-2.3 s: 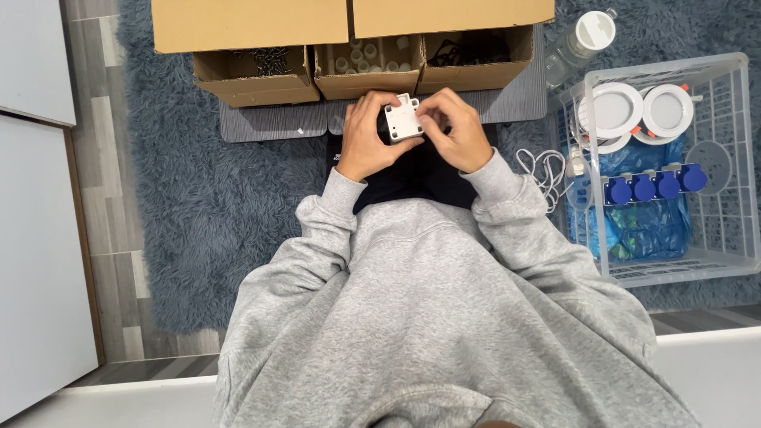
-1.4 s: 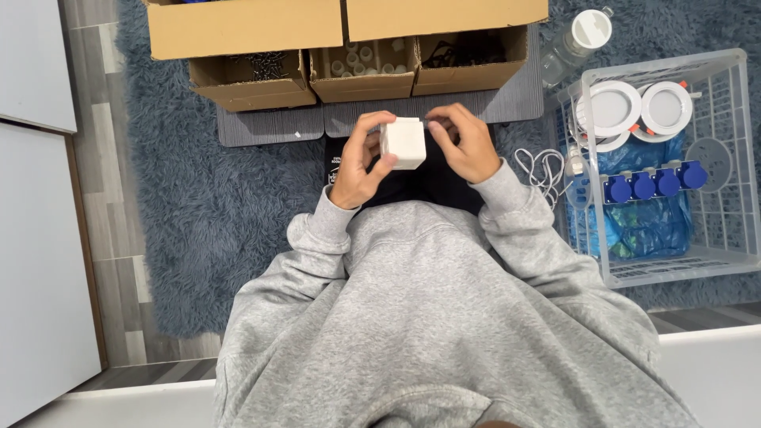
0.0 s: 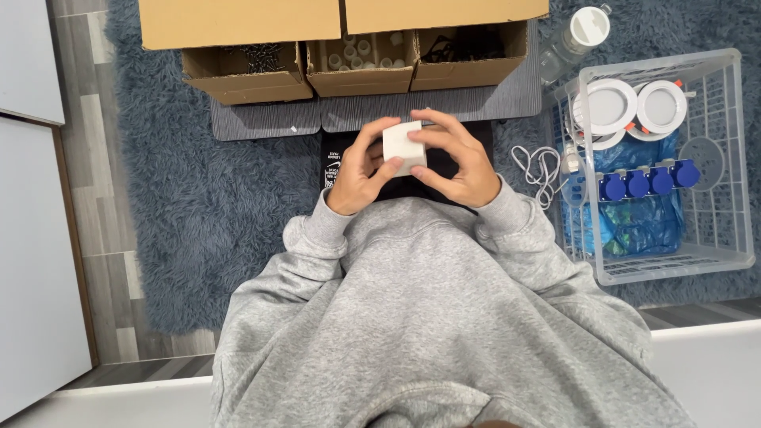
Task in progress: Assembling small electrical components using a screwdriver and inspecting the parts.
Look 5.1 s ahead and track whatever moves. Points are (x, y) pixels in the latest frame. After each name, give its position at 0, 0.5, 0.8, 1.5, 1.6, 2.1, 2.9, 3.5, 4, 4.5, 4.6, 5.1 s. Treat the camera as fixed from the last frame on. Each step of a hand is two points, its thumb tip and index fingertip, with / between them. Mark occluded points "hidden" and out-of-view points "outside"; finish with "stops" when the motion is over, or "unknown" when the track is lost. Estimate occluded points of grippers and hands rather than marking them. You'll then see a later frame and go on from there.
left hand: (401, 159)/(397, 118) (397, 161)/(395, 116) (401, 162)/(391, 117) (389, 158)/(387, 118) (396, 164)/(388, 121) (393, 161)/(384, 112) (398, 164)/(393, 123) (396, 162)/(386, 113) (380, 150)/(390, 118) (404, 170)/(387, 111) (395, 161)/(386, 110) (400, 162)/(389, 113)
right hand: (411, 168)/(409, 129) (411, 166)/(409, 127) (408, 170)/(405, 126) (400, 172)/(397, 132) (401, 172)/(402, 120) (403, 169)/(401, 122) (407, 161)/(408, 112) (404, 169)/(404, 114) (400, 173)/(393, 137) (407, 160)/(407, 112) stops

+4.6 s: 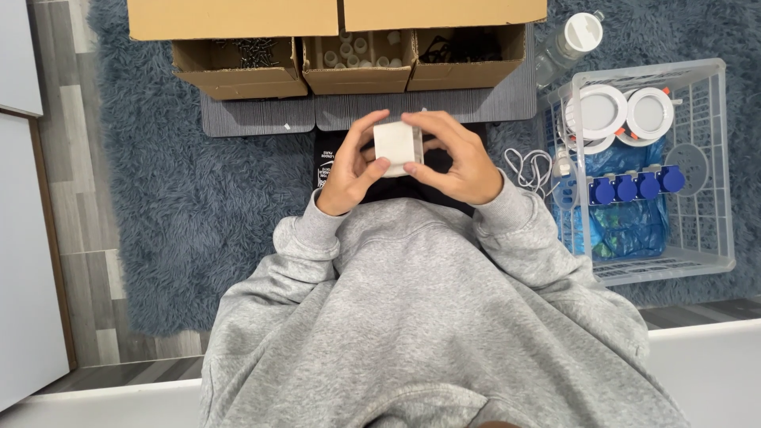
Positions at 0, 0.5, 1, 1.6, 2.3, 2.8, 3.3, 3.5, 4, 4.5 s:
left hand: (394, 160)/(386, 108) (399, 162)/(388, 112) (401, 167)/(393, 124) (403, 167)/(387, 112) (396, 163)/(391, 121) (387, 155)/(387, 113) (402, 165)/(390, 117) (381, 150)/(388, 112) (393, 161)/(389, 115) (400, 168)/(385, 113)

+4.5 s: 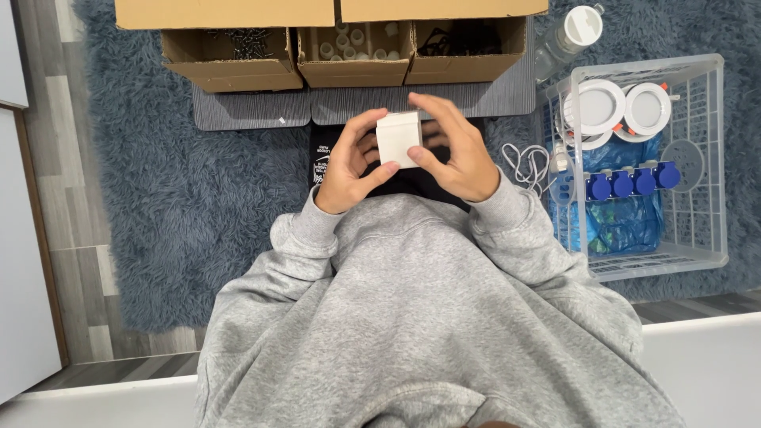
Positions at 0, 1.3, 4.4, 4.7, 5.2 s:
white socket with blue cap: (592, 187) (592, 187) hidden (611, 157) (616, 134)
left hand: (398, 164)/(383, 108) (389, 154)/(380, 108) (324, 95)/(306, 77) (388, 120)/(380, 98) (399, 128)/(390, 91)
right hand: (409, 150)/(411, 98) (399, 167)/(398, 114) (611, 60)/(636, 50) (600, 154)/(618, 142) (591, 141)/(643, 121)

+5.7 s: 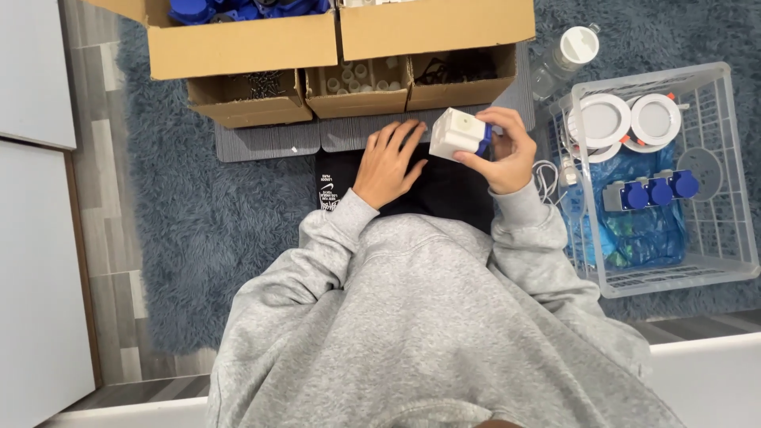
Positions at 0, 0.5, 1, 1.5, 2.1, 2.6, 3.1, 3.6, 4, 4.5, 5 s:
white socket with blue cap: (460, 136) (431, 140) (382, 137) (382, 140) (383, 140) (385, 139) (389, 140) (389, 140) (391, 142) (385, 140) (384, 137)
left hand: (424, 158)/(423, 123) (394, 148)/(386, 115) (384, 147)/(376, 118) (385, 148)/(380, 122) (386, 150)/(381, 123) (389, 151)/(381, 124) (394, 153)/(387, 126) (383, 145)/(386, 127) (385, 143)/(387, 129) (385, 141)/(378, 129) (387, 134)/(373, 124)
right hand: (451, 154)/(479, 117) (422, 159)/(443, 124) (419, 153)/(425, 131) (423, 156)/(421, 139) (591, 100)/(575, 108) unknown

